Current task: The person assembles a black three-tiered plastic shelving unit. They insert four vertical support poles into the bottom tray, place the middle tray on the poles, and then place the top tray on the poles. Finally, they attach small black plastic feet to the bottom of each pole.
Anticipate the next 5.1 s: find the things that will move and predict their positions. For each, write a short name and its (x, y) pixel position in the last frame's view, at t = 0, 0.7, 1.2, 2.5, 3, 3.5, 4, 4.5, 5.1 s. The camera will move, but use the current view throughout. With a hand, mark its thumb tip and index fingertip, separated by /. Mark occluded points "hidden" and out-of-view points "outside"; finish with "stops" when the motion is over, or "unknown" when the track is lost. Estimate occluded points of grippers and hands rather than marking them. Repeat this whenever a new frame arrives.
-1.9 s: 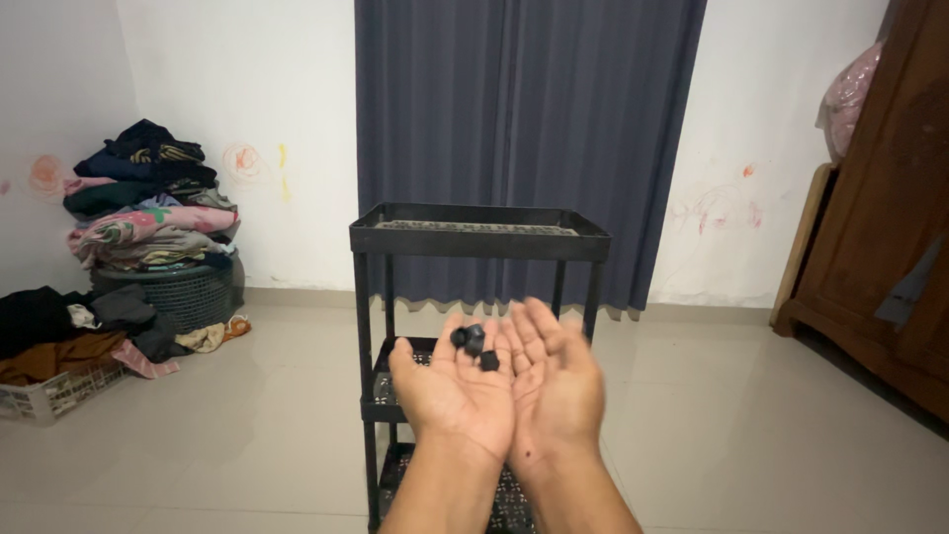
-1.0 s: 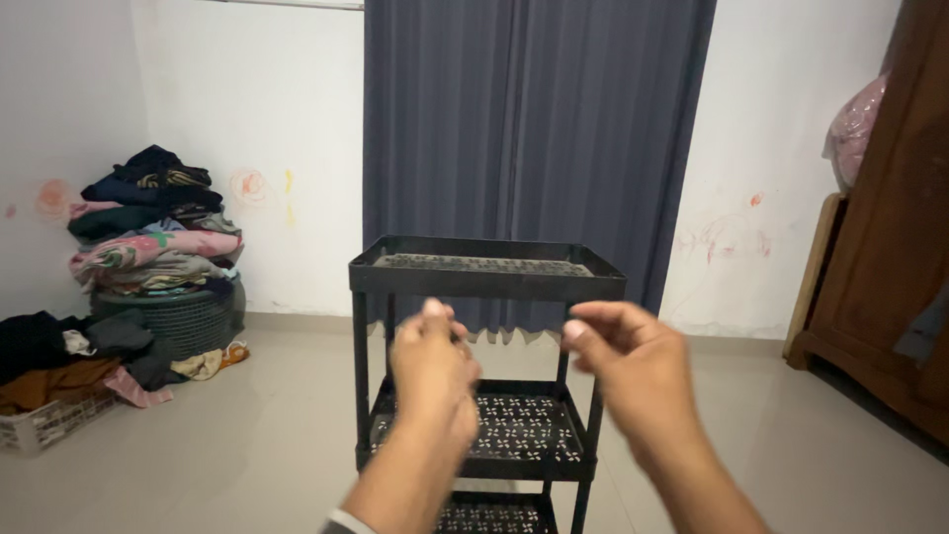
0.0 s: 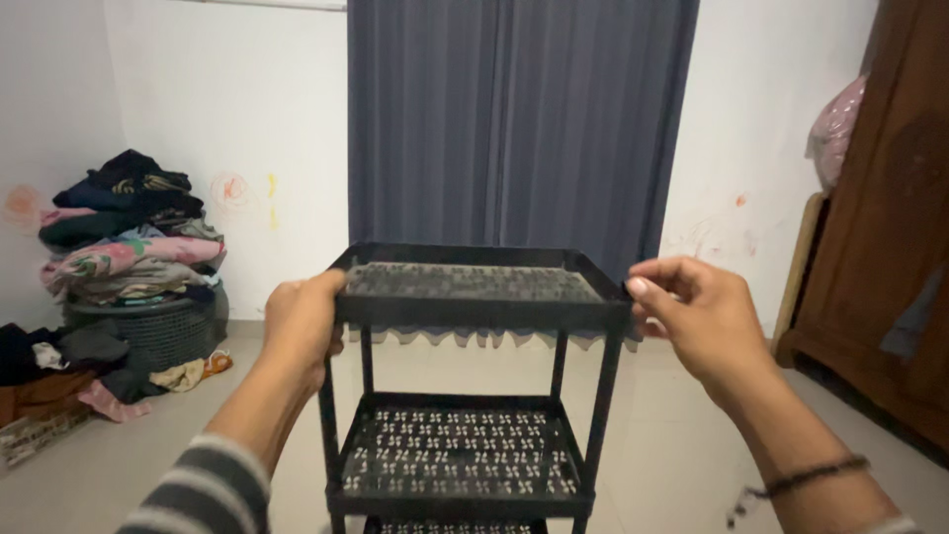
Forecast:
black plastic shelving unit: (466, 448) (471, 423) (474, 421) (483, 425) (477, 422) (479, 419) (479, 417) (481, 424) (491, 409)
small black plastic cap: (630, 279) (633, 290) (623, 303) (639, 297) stops
small black plastic cap: hidden hidden hidden hidden hidden hidden hidden (304, 247) (477, 285)
left hand: (343, 276)/(344, 298) (331, 294)/(325, 299) (331, 293)/(325, 295) (325, 293)/(326, 313) (326, 298)/(324, 307) (326, 301)/(327, 316) (322, 299)/(322, 309) (321, 255)/(315, 244) (496, 286)/(459, 299)
right hand: (634, 283)/(631, 280) (644, 299)/(627, 292) (665, 321)/(628, 313) (620, 309)/(618, 303) (629, 284)/(621, 293) (622, 294)/(594, 324) (628, 302)/(603, 287) (648, 295)/(621, 298) (594, 298)/(605, 269)

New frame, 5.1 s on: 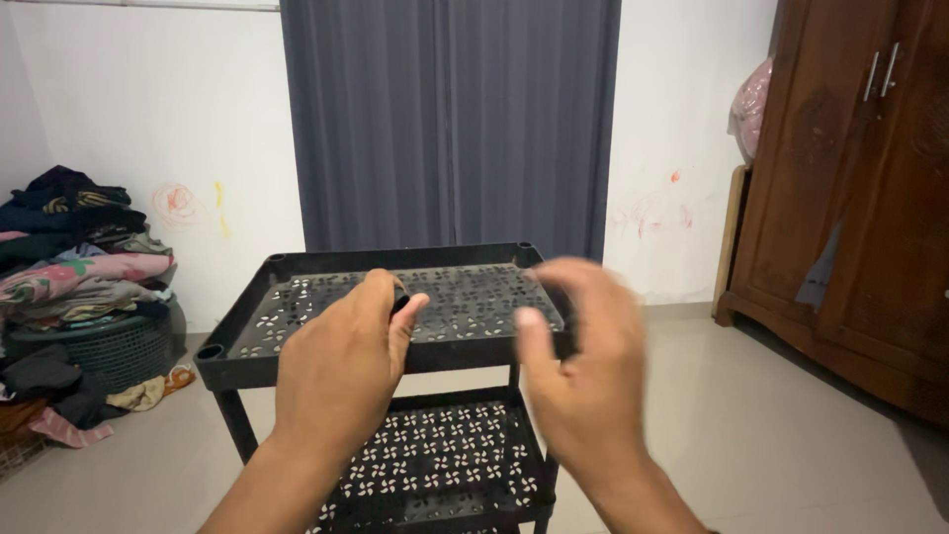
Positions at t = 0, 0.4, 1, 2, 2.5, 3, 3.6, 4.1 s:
black plastic shelving unit: (415, 452) (419, 452) (418, 428) (418, 395) (416, 398) (415, 398) (418, 394) (436, 408)
small black plastic cap: (400, 303) (407, 302) (497, 227) (532, 234) (526, 243) stops
left hand: (422, 303)/(381, 320) (426, 308)/(388, 322) (430, 319)/(404, 339) (440, 343)/(404, 376) (438, 343)/(407, 363) (437, 342)/(406, 364) (429, 339)/(403, 357) (324, 269)/(322, 260)
right hand: (525, 315)/(537, 280) (401, 319)/(413, 301) (505, 233)/(496, 219) (541, 240)/(541, 234) (530, 247)/(535, 245) (533, 234)/(523, 268) (542, 238)/(525, 283) (558, 279)/(541, 297)

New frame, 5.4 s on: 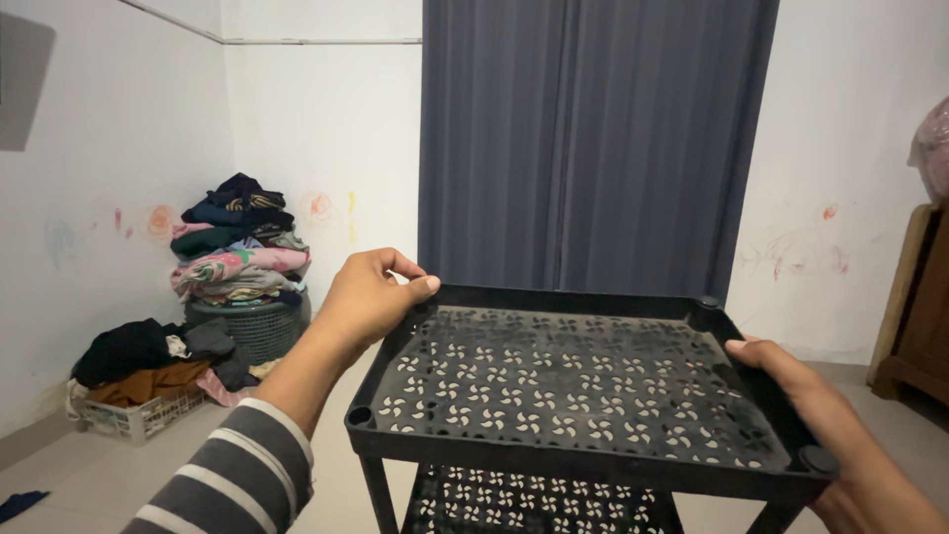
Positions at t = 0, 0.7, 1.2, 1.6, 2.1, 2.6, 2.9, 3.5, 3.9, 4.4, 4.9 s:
black plastic shelving unit: (560, 475) (560, 476) (561, 475) (557, 471) (563, 472) (563, 473) (563, 476) (567, 483) (561, 484) (560, 504) (572, 422)
small black plastic cap: hidden hidden (370, 341) (327, 360) (316, 413) (332, 452) (344, 439) (377, 414) (421, 481) stops
left hand: (434, 284)/(420, 284) (419, 279)/(435, 309) (378, 304)/(399, 322) (357, 333)/(348, 329) (387, 376)/(388, 350) (397, 379)/(402, 364) (400, 375)/(396, 368) (404, 357)/(394, 391) (404, 351)/(416, 379) (402, 331)/(437, 349) (392, 361)/(435, 338)
right hand: (738, 343)/(720, 366) (751, 349)/(725, 371) (746, 349)/(726, 377) (730, 336)/(714, 361) (737, 331)/(720, 356) (738, 333)/(719, 360) (739, 332)/(721, 360) (749, 336)/(729, 363) (746, 329)/(715, 359) (775, 359)/(734, 382) (800, 397)/(731, 391)

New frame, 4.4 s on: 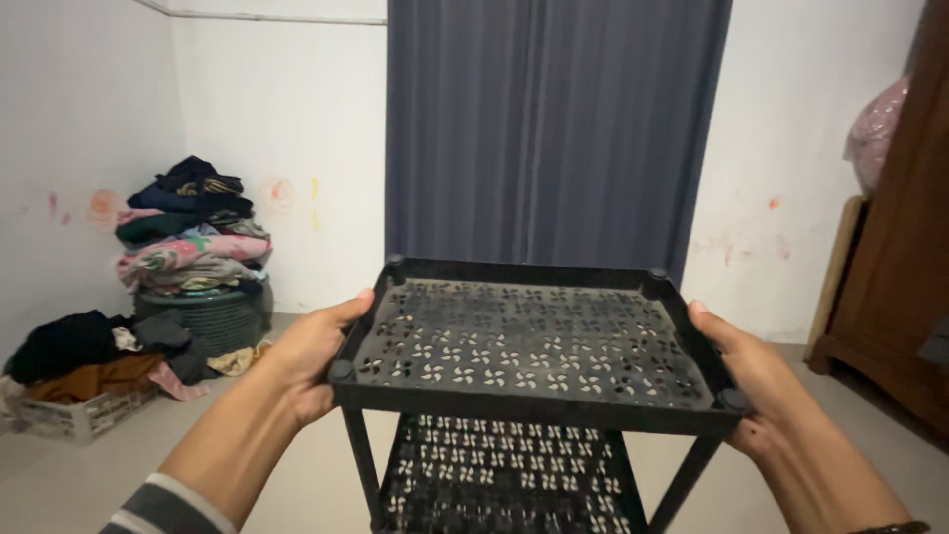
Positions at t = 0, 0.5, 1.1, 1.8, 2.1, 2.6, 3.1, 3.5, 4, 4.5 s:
black plastic shelving unit: (516, 442) (523, 366) (522, 381) (513, 446) (510, 448) (511, 459) (512, 460) (512, 460) (514, 455) (513, 448)
left hand: (366, 295)/(401, 311) (358, 319)/(398, 300) (356, 336)/(395, 311) (361, 261)/(399, 271) (374, 268)/(404, 276) (374, 258)/(403, 270) (349, 243)/(392, 260) (340, 222)/(418, 251) (350, 220)/(421, 255) (357, 223)/(416, 256)
right hand: (700, 307)/(667, 329) (716, 334)/(662, 335) (720, 352)/(664, 354) (701, 272)/(659, 258) (691, 281)/(654, 262) (689, 272)/(654, 253) (690, 258)/(658, 269) (703, 255)/(650, 278) (709, 259)/(644, 290) (709, 268)/(642, 283)

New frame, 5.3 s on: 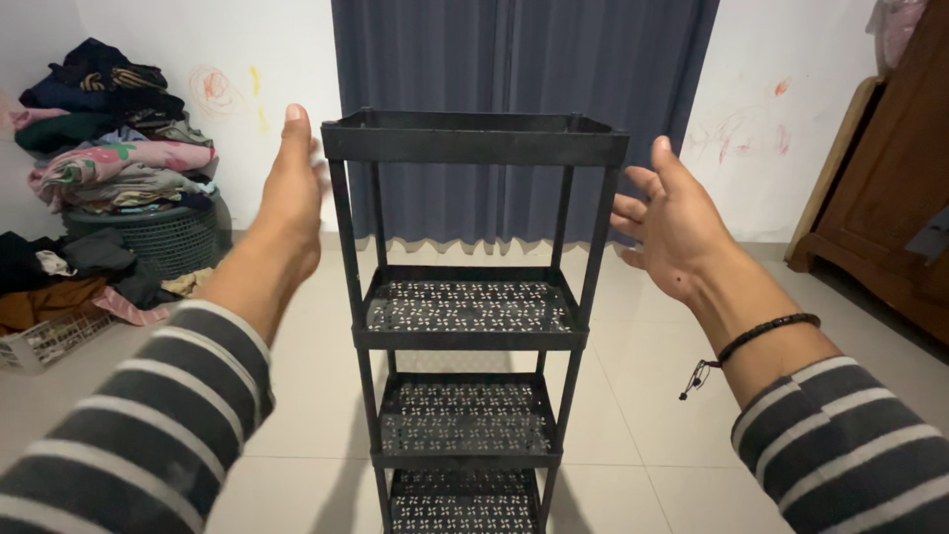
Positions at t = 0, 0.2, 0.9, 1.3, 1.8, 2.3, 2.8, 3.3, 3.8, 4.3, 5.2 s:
small black plastic hook: hidden hidden outside outside outside outside (651, 379) hidden hidden outside outside
small black plastic hook: hidden hidden outside outside outside outside (683, 368) outside outside outside outside
left hand: (288, 99)/(319, 116) (304, 159)/(311, 171) (483, 368)/(474, 355) outside outside outside (582, 399)/(585, 374) (479, 202)/(485, 200) (479, 193)/(471, 183) (437, 165)/(427, 151) (433, 73)/(426, 73)
right hand: (665, 146)/(631, 173) (678, 152)/(639, 175) (663, 354)/(641, 367) outside outside outside (628, 388)/(619, 382) (623, 198)/(585, 201) (533, 206)/(532, 202) (513, 154)/(516, 149) (520, 66)/(530, 41)

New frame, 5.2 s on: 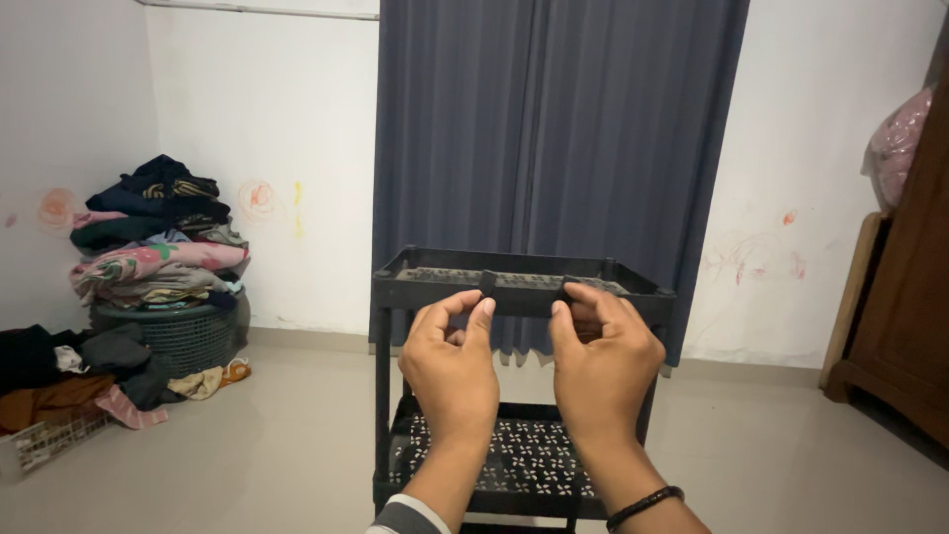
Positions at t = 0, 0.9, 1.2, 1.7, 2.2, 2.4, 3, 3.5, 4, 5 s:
black plastic shelving unit: (512, 452) (512, 452) (512, 452) (512, 452) (512, 452) (512, 452) (512, 452) (512, 452) (504, 465) (503, 469)
small black plastic hook: (488, 286) (482, 308) (483, 316) (483, 309) (493, 314) stops
small black plastic hook: (565, 292) (556, 306) (563, 312) (564, 309) (568, 317) stops
left hand: (488, 303)/(481, 298) (484, 319)/(477, 328) (482, 326)/(475, 333) (484, 332)/(474, 326) (489, 355)/(475, 322) (470, 374)/(461, 338) (243, 407)/(281, 501) (296, 408)/(328, 480) (391, 431)/(378, 430) outside/(480, 495)
right hand: (560, 304)/(568, 285) (554, 325)/(556, 286) (552, 330)/(561, 296) (549, 333)/(558, 293) (537, 358)/(560, 287) (556, 386)/(580, 318) (762, 412)/(719, 499) (708, 414)/(693, 492) (624, 472)/(629, 425) (533, 527)/(516, 487)

